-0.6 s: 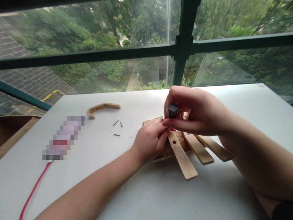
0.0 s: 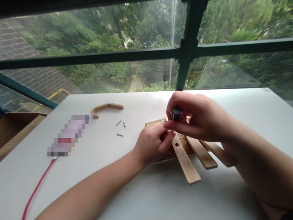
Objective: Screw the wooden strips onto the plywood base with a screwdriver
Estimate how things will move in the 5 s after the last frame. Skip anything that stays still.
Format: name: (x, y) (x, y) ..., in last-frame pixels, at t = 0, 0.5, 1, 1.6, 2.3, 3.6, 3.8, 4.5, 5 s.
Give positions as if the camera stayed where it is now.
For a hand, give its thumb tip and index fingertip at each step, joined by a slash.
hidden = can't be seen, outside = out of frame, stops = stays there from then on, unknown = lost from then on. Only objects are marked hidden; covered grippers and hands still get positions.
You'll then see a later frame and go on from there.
left hand: (173, 133)/(168, 138) (175, 133)/(175, 133) (174, 133)/(174, 134) (172, 133)/(170, 138) (171, 132)/(174, 132) stops
right hand: (169, 126)/(173, 118) (177, 132)/(162, 113) (176, 126)/(171, 118) (169, 125)/(174, 118) (179, 124)/(169, 117) (177, 127)/(174, 119) (176, 126)/(174, 118) (188, 123)/(177, 118) (184, 122)/(169, 118)

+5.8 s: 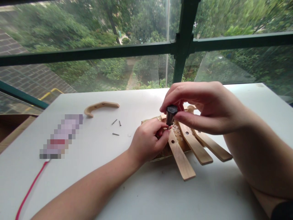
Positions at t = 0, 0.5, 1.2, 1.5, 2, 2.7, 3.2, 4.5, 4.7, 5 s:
left hand: (168, 131)/(167, 132) (168, 131)/(163, 135) (168, 132)/(166, 133) (168, 131)/(168, 131) (169, 133)/(167, 130) (169, 134)/(160, 139) (169, 130)/(169, 129) (164, 129)/(169, 128) (165, 130)/(169, 127) (165, 132)/(164, 136)
right hand: (178, 116)/(166, 112) (176, 118)/(166, 113) (172, 123)/(168, 114) (170, 125)/(170, 113) (171, 123)/(171, 112) (167, 125)/(170, 117) (170, 126)/(163, 116) (173, 120)/(167, 117) (172, 121)/(166, 118) (168, 124)/(165, 116)

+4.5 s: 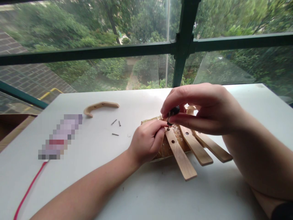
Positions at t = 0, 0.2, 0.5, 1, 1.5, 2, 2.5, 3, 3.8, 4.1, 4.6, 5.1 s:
black-handled screwdriver: (173, 112) (171, 113) (171, 113) (171, 113) (172, 112) (181, 104) (177, 108) (173, 111) (170, 120) (172, 118) (175, 116) (175, 117)
left hand: (164, 129)/(169, 128) (165, 130)/(169, 128) (165, 132)/(164, 136) (166, 132)/(160, 139) (166, 133)/(159, 140) (167, 133)/(168, 131) (167, 133)/(159, 140) (167, 132)/(159, 139) (168, 130)/(167, 131) (168, 130)/(169, 130) (166, 131)/(165, 134) (168, 131)/(170, 131)
right hand: (174, 121)/(167, 117) (172, 121)/(166, 118) (168, 125)/(165, 117) (162, 125)/(165, 116) (161, 124)/(165, 118) (169, 117)/(172, 113) (165, 123)/(166, 116) (164, 123)/(165, 117) (180, 124)/(162, 122) (176, 123)/(162, 119) (166, 125)/(174, 120) (182, 126)/(166, 119)

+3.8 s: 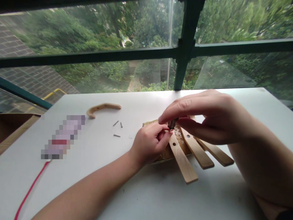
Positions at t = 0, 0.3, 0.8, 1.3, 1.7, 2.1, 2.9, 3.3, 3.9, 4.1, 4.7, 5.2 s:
black-handled screwdriver: (172, 123) (174, 121) (177, 119) (177, 121) (174, 123) (173, 125) (173, 120) (174, 118) (176, 121) (178, 121) (177, 122) (175, 122)
left hand: (170, 132)/(169, 134) (169, 132)/(170, 132) (168, 133)/(167, 136) (169, 133)/(171, 134) (168, 133)/(169, 136) (166, 133)/(170, 131) (164, 134)/(164, 139) (168, 132)/(168, 136) (170, 132)/(171, 134) (169, 132)/(171, 132) (168, 132)/(173, 132) (168, 131)/(169, 134)
right hand: (182, 127)/(165, 125) (178, 126)/(165, 122) (168, 128)/(176, 123) (184, 129)/(169, 122) (183, 127)/(168, 122) (183, 131)/(167, 123) (172, 128)/(171, 122) (170, 130)/(172, 120) (184, 125)/(168, 119) (176, 128)/(175, 121) (178, 131)/(169, 122) (184, 128)/(167, 123)

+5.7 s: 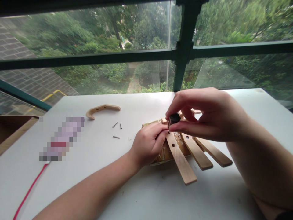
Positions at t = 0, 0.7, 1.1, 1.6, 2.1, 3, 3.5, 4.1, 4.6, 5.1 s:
left hand: (166, 132)/(171, 129) (170, 137)/(164, 142) (169, 135)/(164, 141) (170, 137)/(163, 142) (170, 137)/(161, 142) (167, 137)/(166, 139) (168, 136)/(169, 135) (166, 136)/(164, 140) (167, 137)/(159, 143) (167, 136)/(161, 143)
right hand: (174, 127)/(173, 120) (170, 126)/(176, 116) (170, 125)/(169, 118) (169, 124)/(169, 121) (184, 127)/(162, 123) (185, 127)/(166, 121) (179, 124)/(169, 118) (171, 130)/(173, 126) (173, 128)/(166, 129) (179, 126)/(166, 121)

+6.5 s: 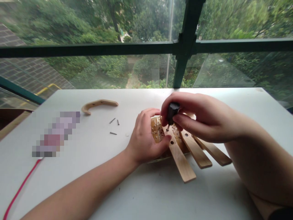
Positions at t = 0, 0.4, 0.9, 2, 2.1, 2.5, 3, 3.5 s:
left hand: (170, 137)/(160, 115) (171, 138)/(165, 113) (171, 137)/(165, 114) (165, 126)/(165, 113) (166, 126)/(166, 113) (167, 123)/(167, 113) (167, 121)/(167, 112) (166, 120)/(166, 113)
right hand: (179, 121)/(165, 119) (175, 123)/(169, 121) (173, 123)/(169, 121) (173, 122)/(172, 120) (173, 122)/(172, 120) (170, 123)/(171, 121) (169, 123)/(169, 121) (170, 123)/(169, 120)

